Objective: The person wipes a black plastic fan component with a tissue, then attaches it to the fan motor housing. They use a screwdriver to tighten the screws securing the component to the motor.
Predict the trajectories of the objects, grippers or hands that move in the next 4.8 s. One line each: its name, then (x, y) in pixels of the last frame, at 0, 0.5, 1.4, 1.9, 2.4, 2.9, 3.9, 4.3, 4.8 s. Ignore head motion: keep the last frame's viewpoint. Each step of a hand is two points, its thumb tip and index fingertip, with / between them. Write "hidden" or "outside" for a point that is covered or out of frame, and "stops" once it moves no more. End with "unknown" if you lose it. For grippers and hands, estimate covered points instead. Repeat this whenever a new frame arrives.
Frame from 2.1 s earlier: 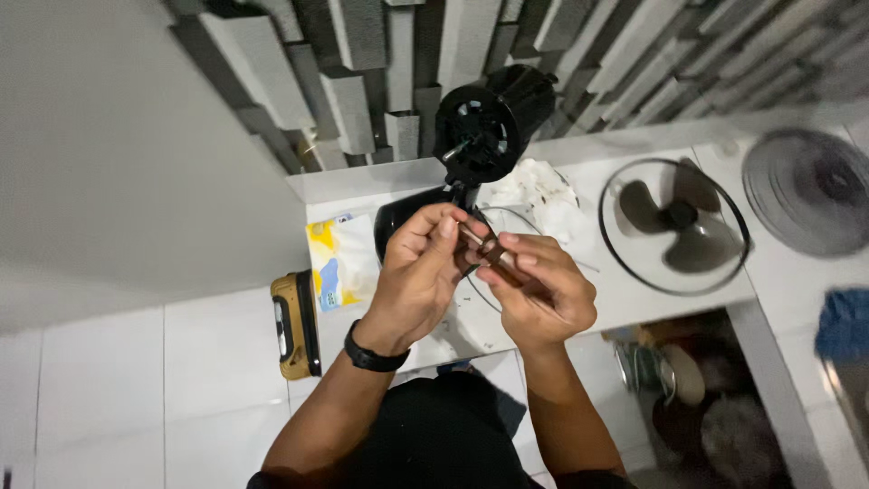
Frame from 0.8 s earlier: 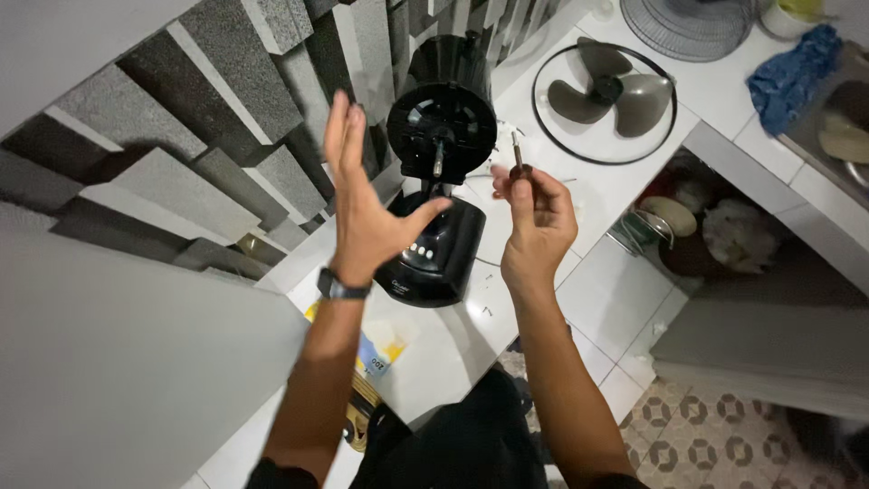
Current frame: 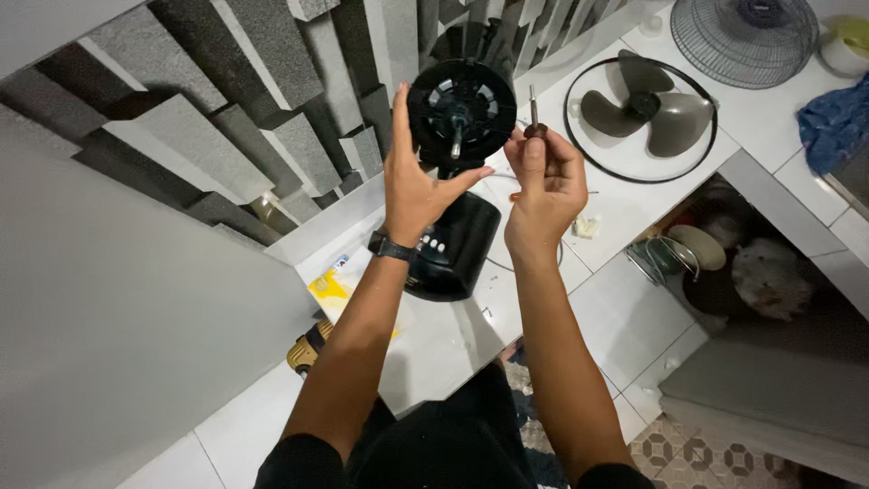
stubby brown-handled screwdriver: (535, 129) (524, 143) (510, 168) (508, 166) (512, 159) (512, 154) (503, 157) stops
small silver screw: (532, 90) (510, 110) (490, 128) (492, 128) (495, 131) (494, 128) (487, 134) stops
left hand: (489, 171)/(397, 82) (493, 162)/(397, 96) (491, 164)/(399, 101) (492, 165)/(402, 103) (498, 167)/(403, 109) (501, 164)/(406, 108) (493, 168)/(405, 119) (492, 168)/(404, 120) (493, 170)/(396, 121)
right hand: (536, 144)/(539, 134) (521, 159)/(530, 148) (498, 164)/(514, 152) (493, 162)/(514, 147) (499, 154)/(518, 142) (498, 161)/(520, 145) (492, 166)/(511, 147) stops

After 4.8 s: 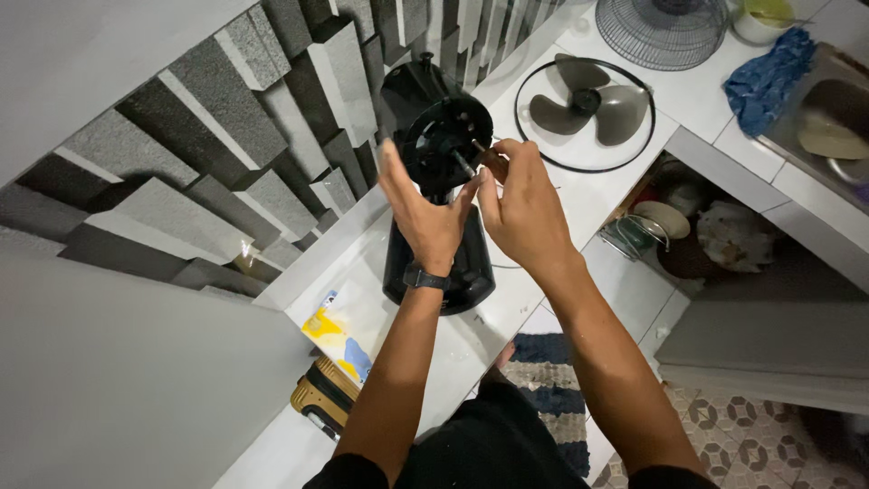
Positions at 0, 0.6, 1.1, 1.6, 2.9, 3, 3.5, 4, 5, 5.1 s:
left hand: (482, 174)/(382, 141) (460, 177)/(387, 144) (464, 176)/(387, 149) (454, 175)/(391, 153) (461, 180)/(389, 153) (460, 179)/(387, 155) (456, 181)/(381, 157) stops
right hand: (481, 171)/(498, 147) (477, 170)/(495, 155) (480, 179)/(499, 166) (477, 171)/(494, 157) (484, 180)/(490, 161) (480, 178)/(497, 167) (486, 185)/(493, 154) (487, 181)/(495, 148) (482, 175)/(491, 147) (481, 183)/(489, 155)

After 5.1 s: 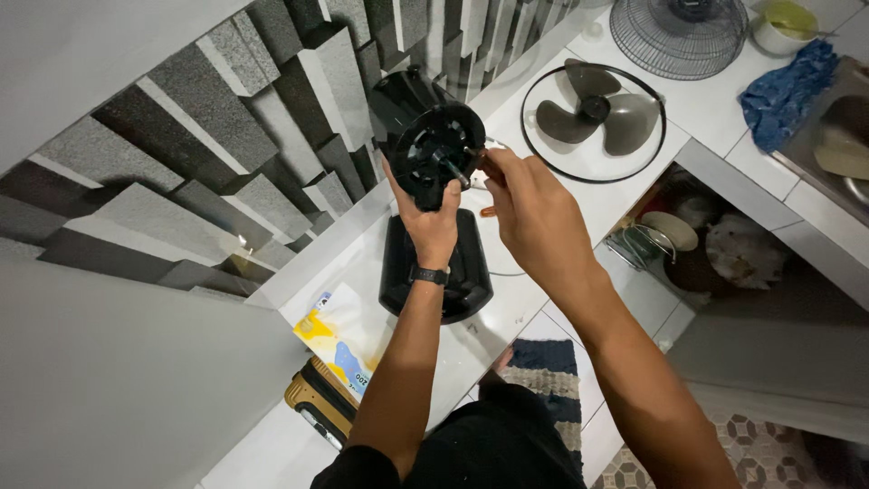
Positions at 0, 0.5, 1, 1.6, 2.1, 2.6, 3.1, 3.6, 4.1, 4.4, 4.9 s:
black table fan body: (429, 194) (428, 196) (428, 193) (428, 193) (445, 186) (466, 190) (475, 194) (468, 211) stops
stubby brown-handled screwdriver: (486, 162) (482, 161) (483, 161) (496, 164) (507, 107) (493, 68) (509, 71) (535, 252) (530, 304) (519, 305) (505, 334)
left hand: (456, 183)/(385, 154) (453, 185)/(384, 156) (450, 185)/(385, 159) (454, 181)/(391, 153) (476, 170)/(398, 135) (505, 158)/(421, 153) (515, 172)/(430, 170) (501, 351)/(489, 346) (515, 349)/(511, 352) (498, 352)/(494, 353) (468, 363)/(459, 350)
right hand: (485, 185)/(495, 157) (476, 185)/(486, 154) (475, 180)/(489, 155) (486, 165)/(500, 169) (522, 111)/(507, 108) (502, 70)/(490, 66) (510, 75)/(504, 65) (538, 264)/(528, 245) (534, 314)/(522, 301) (523, 317)/(510, 301) (507, 344)/(489, 326)

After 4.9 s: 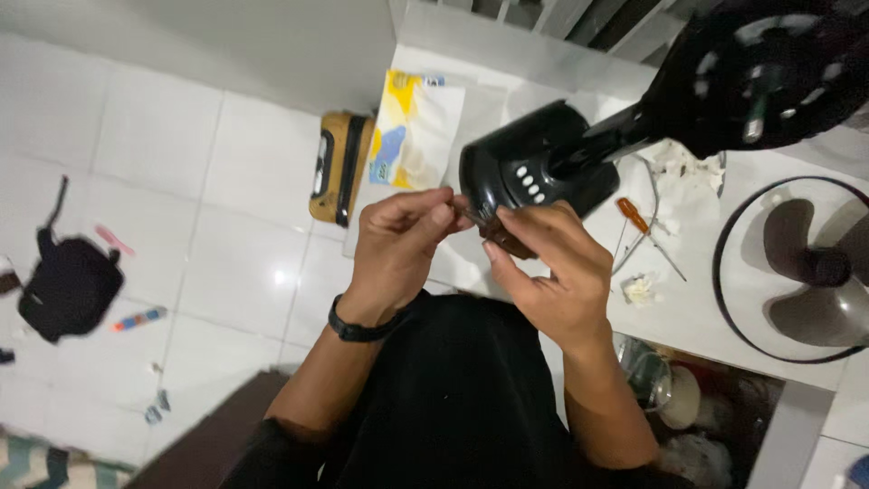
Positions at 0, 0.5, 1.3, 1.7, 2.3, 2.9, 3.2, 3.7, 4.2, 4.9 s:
black table fan body: (627, 129) (627, 129) (627, 129) (609, 99) (625, 85) (591, 70) (585, 72) (597, 53) (599, 62) (607, 78)
stubby brown-handled screwdriver: (501, 235) (536, 209) (584, 206) (652, 202) (724, 188) (720, 195) (717, 200) (740, 210) (758, 206) (734, 198)
small silver screw: (455, 204) (499, 172) (592, 189) (672, 185) (744, 168) (738, 176) (736, 179) (757, 189) (772, 187) (743, 177)
left hand: (439, 213)/(448, 195) (483, 172)/(495, 147) (572, 229)/(610, 158) (603, 143)/(609, 91) (626, 121)/(611, 79) (604, 93)/(587, 54) (602, 94)/(583, 68) (617, 76)/(587, 37) (611, 75)/(591, 45) (625, 110)/(591, 50)
right hand: (489, 244)/(502, 209) (510, 219)/(537, 182) (581, 214)/(583, 195) (650, 205)/(651, 189) (724, 193)/(719, 178) (720, 199)/(716, 184) (717, 203)/(714, 188) (740, 212)/(735, 198) (757, 209)/(751, 195) (733, 202)/(726, 188)

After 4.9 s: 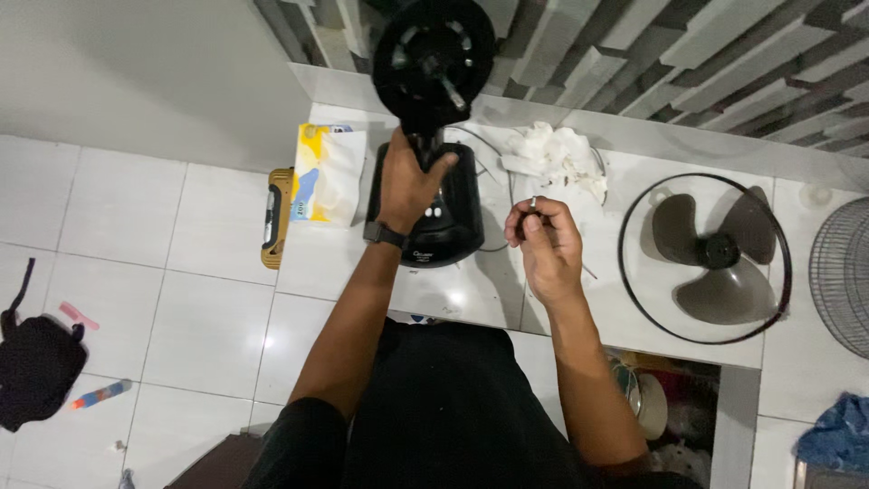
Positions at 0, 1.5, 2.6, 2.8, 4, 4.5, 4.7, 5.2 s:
black table fan body: (426, 136) (409, 112) (393, 112) (389, 113) (403, 137) stops
stubby brown-handled screwdriver: (532, 217) (427, 129) (410, 125) (406, 124) (528, 214) (477, 215) (467, 205) (417, 201)
small silver screw: (534, 200) (409, 82) (384, 67) (379, 67) hidden hidden hidden (373, 203)
left hand: (454, 158)/(417, 116) (384, 79)/(355, 9) (383, 84)/(350, 10) (384, 86)/(348, 8) (392, 230)/(390, 220) (424, 226)/(428, 216) (428, 220)/(429, 211) (363, 207)/(372, 192)
right hand: (531, 220)/(526, 210) (416, 145)/(434, 115) (394, 126)/(409, 97) (392, 121)/(407, 93) (518, 213)/(526, 192) (465, 215)/(468, 196) (460, 209)/(462, 190) (410, 215)/(410, 186)

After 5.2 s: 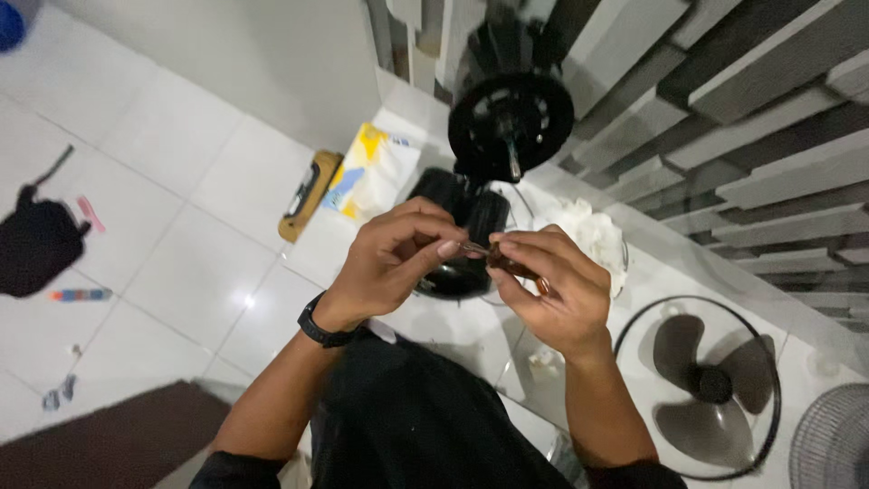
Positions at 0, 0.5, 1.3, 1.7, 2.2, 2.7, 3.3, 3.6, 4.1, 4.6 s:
black table fan body: (478, 177) (478, 177) (478, 177) (422, 135) (412, 127) (397, 115) (396, 125) (389, 120) (379, 116) (380, 114)
stubby brown-handled screwdriver: (504, 258) (451, 205) (429, 151) (422, 148) (419, 144) (423, 141) (410, 136) (407, 126) stops
small silver screw: (462, 246) (421, 185) (424, 91) (417, 91) (413, 90) (411, 92) (403, 93) (397, 89) stops
left hand: (452, 246)/(465, 236) (412, 184)/(426, 178) (406, 105)/(385, 44) (415, 99)/(402, 36) (415, 97)/(405, 41) (415, 130)/(393, 33) (431, 145)/(397, 38) (429, 141)/(395, 33) stops
right hand: (489, 267)/(505, 244) (442, 217)/(458, 196) (423, 145)/(440, 134) (416, 141)/(433, 131) (412, 138)/(431, 121) (410, 128)/(431, 115) (394, 134)/(426, 115) (402, 132)/(433, 126) (387, 134)/(416, 120) (388, 140)/(422, 125)

